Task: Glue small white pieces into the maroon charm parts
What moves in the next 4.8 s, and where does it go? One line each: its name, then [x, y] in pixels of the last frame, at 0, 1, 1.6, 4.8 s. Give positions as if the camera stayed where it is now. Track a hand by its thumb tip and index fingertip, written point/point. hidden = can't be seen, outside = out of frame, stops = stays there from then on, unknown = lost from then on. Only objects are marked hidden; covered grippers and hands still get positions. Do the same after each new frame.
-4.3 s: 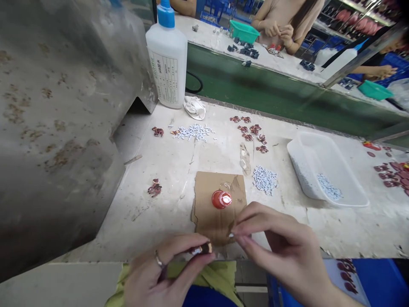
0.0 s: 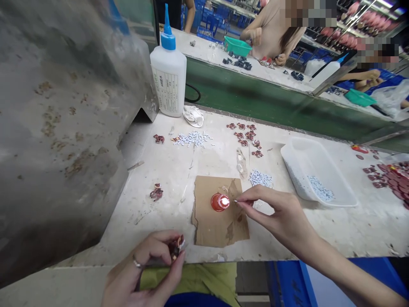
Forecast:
maroon charm part: [176, 246] [204, 238] [209, 245] [261, 132]
small white piece: [236, 201] [232, 204] [221, 235] hidden
left hand: [181, 253]/[163, 268] [209, 237]/[203, 236] [214, 240]/[207, 246] unknown
right hand: [242, 203]/[238, 203] [241, 209]/[235, 211] [225, 240]/[225, 244] [269, 203]/[261, 203]

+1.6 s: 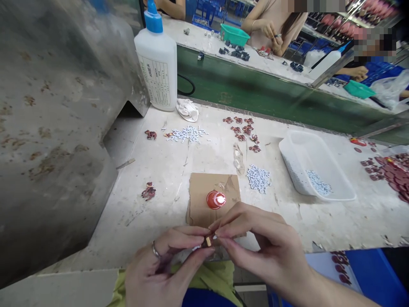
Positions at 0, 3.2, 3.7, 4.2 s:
maroon charm part: [206, 242] [258, 126] stops
right hand: [219, 243]/[218, 247] [267, 199]/[258, 200] [266, 209]/[255, 209] [262, 201]/[259, 203]

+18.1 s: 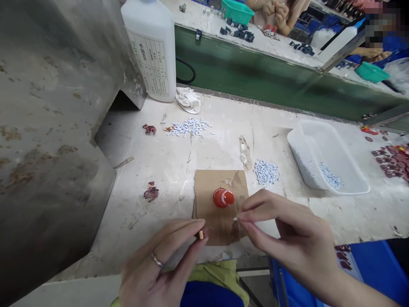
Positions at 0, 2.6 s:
maroon charm part: [200, 235] [249, 121]
right hand: [243, 220]/[240, 225] [275, 195]/[265, 190]

